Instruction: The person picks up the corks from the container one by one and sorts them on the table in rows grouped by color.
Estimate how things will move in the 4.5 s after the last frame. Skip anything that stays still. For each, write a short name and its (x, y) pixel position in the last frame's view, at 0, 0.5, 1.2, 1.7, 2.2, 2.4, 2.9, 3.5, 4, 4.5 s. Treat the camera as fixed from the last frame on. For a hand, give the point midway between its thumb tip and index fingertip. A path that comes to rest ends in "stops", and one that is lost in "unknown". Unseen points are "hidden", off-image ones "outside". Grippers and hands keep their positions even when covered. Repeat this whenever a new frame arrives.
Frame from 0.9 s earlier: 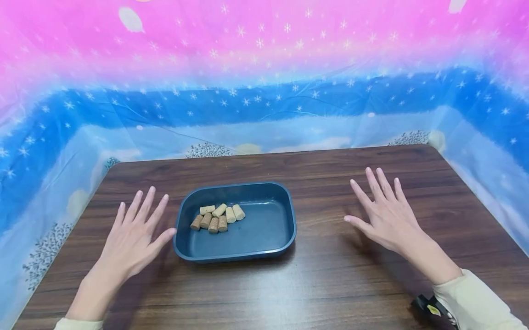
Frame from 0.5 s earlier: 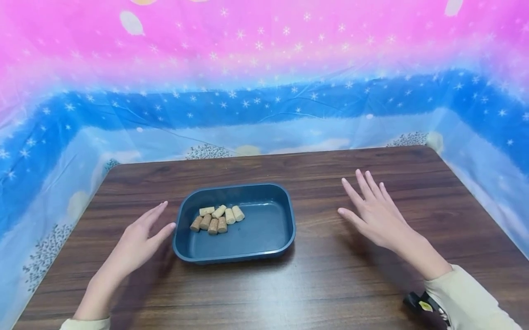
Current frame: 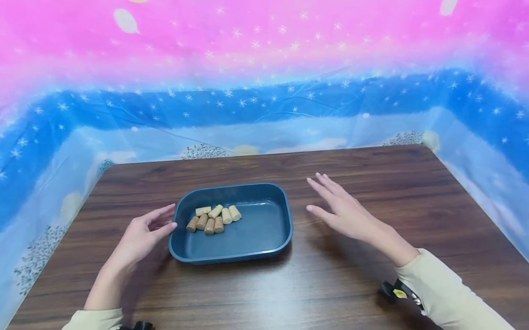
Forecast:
light beige cork: (235, 213) (235, 213) (235, 213) (235, 213) (235, 213) (235, 212) (235, 214) (237, 207) (243, 200) (257, 196)
right hand: (301, 192) (273, 193) (235, 199) (230, 204) (229, 209) (229, 210) (229, 213) (230, 206) (237, 199) (250, 195)

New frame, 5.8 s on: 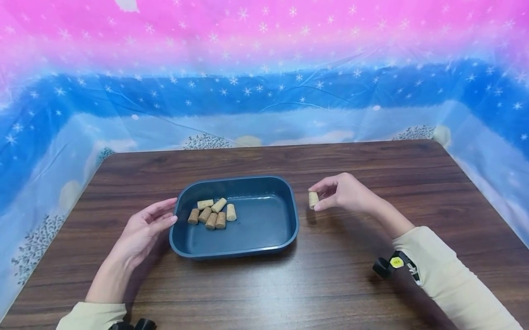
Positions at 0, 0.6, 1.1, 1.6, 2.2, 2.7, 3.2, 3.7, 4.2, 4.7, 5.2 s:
right hand: (304, 198) (306, 200) (306, 203) (307, 203) (305, 203) (305, 193) (289, 180) (252, 191) (228, 205) (223, 208) (223, 209)

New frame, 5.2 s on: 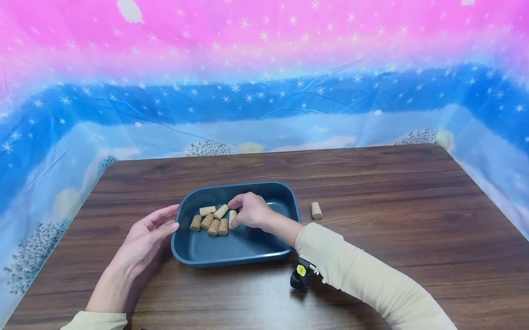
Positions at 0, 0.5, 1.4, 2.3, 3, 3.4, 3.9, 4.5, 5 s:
light beige cork: (233, 218) (233, 218) (240, 202) (270, 198) (309, 198) (328, 203) (333, 207) stops
right hand: (226, 214) (227, 215) (235, 199) (264, 195) (300, 195) (316, 200) (323, 204) stops

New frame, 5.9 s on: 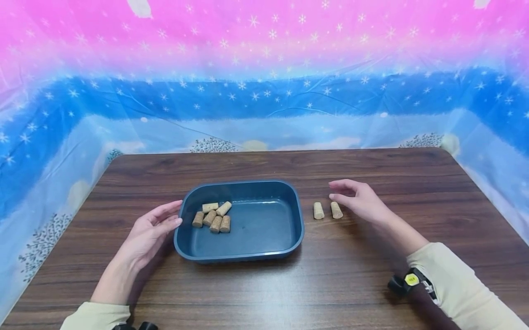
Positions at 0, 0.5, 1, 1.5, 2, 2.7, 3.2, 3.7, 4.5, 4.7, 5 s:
light beige cork: (224, 208) (224, 208) (224, 208) (224, 208) (224, 208) (223, 208) (224, 208) (227, 206) (229, 216) (232, 216) (242, 221)
right hand: (322, 190) (294, 186) (256, 189) (232, 201) (223, 203) (220, 205) (220, 205) (223, 203) (225, 212) (228, 213) (238, 217)

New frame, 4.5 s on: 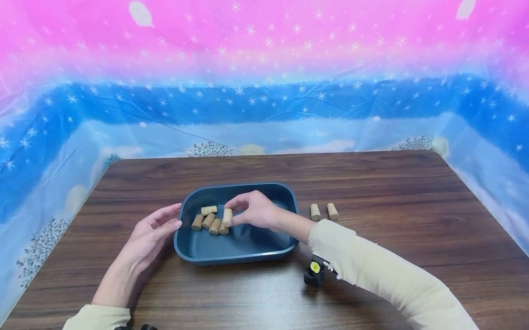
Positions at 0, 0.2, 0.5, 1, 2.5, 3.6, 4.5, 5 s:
light beige cork: (227, 217) (231, 218) (240, 222) (257, 213) (322, 195) (350, 206) stops
right hand: (224, 214) (227, 215) (237, 219) (253, 211) (315, 192) (342, 202) stops

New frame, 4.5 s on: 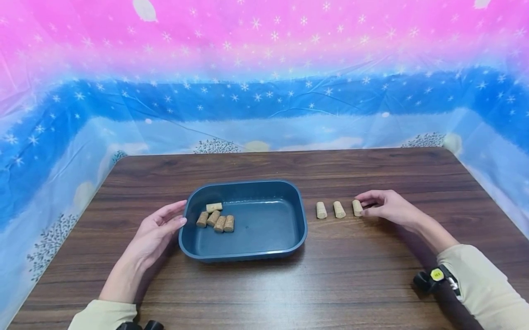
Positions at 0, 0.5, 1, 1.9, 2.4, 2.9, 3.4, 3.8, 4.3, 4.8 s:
light beige cork: (214, 207) (214, 207) (214, 207) (214, 207) (214, 207) (214, 207) (212, 206) (211, 205) (209, 204) (218, 192)
right hand: (349, 204) (348, 204) (349, 195) (285, 185) (233, 193) (213, 200) (208, 205) (205, 207) (207, 203) (215, 190)

